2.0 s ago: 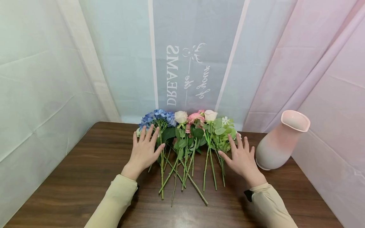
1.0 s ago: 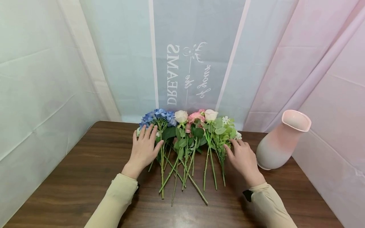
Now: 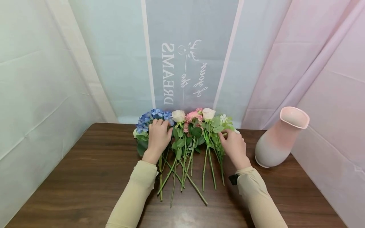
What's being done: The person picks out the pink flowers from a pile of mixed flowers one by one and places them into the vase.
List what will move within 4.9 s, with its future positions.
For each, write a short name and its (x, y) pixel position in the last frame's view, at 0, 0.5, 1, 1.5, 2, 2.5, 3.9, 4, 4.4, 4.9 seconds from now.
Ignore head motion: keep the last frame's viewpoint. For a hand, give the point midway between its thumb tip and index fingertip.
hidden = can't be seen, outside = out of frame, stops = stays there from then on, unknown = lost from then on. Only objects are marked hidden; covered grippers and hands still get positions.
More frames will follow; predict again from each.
pink peony stem with two blooms and a bud: (194, 124) (194, 124) (194, 124) (194, 124) (194, 124) (195, 123) (198, 117) (197, 117) (195, 115) (191, 113)
left hand: (174, 128) (189, 127) (198, 127) (195, 129) (193, 130) (194, 127) (201, 119) (200, 118) (197, 113) (191, 109)
right hand: (223, 133) (218, 130) (216, 131) (218, 130) (219, 130) (220, 130) (222, 129) (223, 129) (223, 129) (219, 125)

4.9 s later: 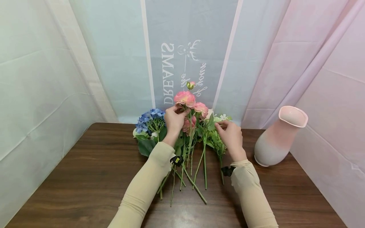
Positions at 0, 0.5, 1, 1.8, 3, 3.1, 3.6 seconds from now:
left hand: (191, 108) (184, 105) (183, 107) (186, 111) (186, 116) (185, 116) (176, 118)
right hand: (218, 124) (210, 119) (206, 115) (201, 118) (203, 120) (204, 120) (209, 116)

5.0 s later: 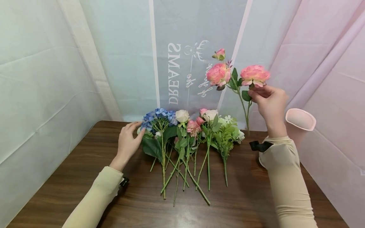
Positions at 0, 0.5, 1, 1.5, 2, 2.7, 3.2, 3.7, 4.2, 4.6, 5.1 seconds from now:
pink peony stem with two blooms and a bud: (236, 86) (252, 76) (260, 71) (264, 67) (269, 69) (275, 82) (276, 92) (279, 96) (283, 98) (287, 99) (290, 99)
left hand: (145, 127) (135, 131) (123, 134) (114, 135) (111, 135) (109, 135) (104, 135) stops
right hand: (255, 89) (272, 77) (284, 68) (289, 61) (296, 64) (299, 82) (301, 93) (303, 97) (307, 101) (306, 105) (304, 108)

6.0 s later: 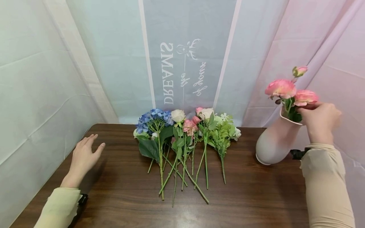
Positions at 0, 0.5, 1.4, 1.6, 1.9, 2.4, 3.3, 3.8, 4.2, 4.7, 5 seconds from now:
pink peony stem with two blooms and a bud: (291, 99) (290, 105) (292, 109) stops
left hand: (100, 140) (102, 139) (117, 131) (123, 128) (131, 124) (146, 119) (163, 116) (169, 116) (174, 118) (183, 121) (189, 125)
right hand: (310, 107) (309, 108) (319, 112) (323, 109) (333, 100) (347, 78) (275, 93) (250, 104) (236, 109) (226, 117) (224, 120)

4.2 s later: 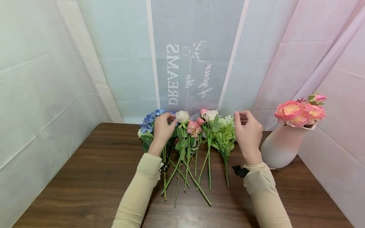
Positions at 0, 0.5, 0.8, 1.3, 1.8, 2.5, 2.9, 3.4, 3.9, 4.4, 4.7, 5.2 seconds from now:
pink peony stem with two blooms and a bud: (194, 129) (194, 129) (194, 129) (194, 129) (194, 129) (195, 129) (195, 128) (197, 128) (197, 126) (198, 126) (199, 124) (199, 122)
left hand: (179, 119) (188, 122) (193, 126) (193, 132) (191, 129) (193, 129) (194, 131) (193, 131) (195, 129) (198, 127) (200, 125) (199, 121)
right hand: (241, 112) (231, 119) (229, 122) (231, 123) (232, 123) (233, 122) (235, 122) stops

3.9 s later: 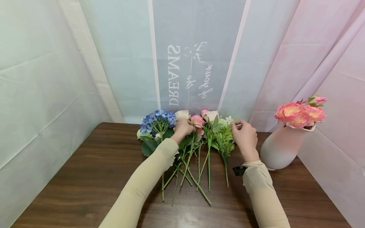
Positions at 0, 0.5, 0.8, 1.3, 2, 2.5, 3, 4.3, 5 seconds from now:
pink peony stem with two blooms and a bud: (197, 127) (198, 126) (200, 125) (200, 122) (200, 117) (198, 110) (195, 105) stops
left hand: (195, 130) (198, 128) (200, 126) (199, 122) (199, 117) (195, 110) (192, 106) (193, 111) (194, 114)
right hand: (236, 123) (236, 123) (237, 123) (237, 123) (236, 121) (235, 118) (233, 115) (210, 115) (207, 123)

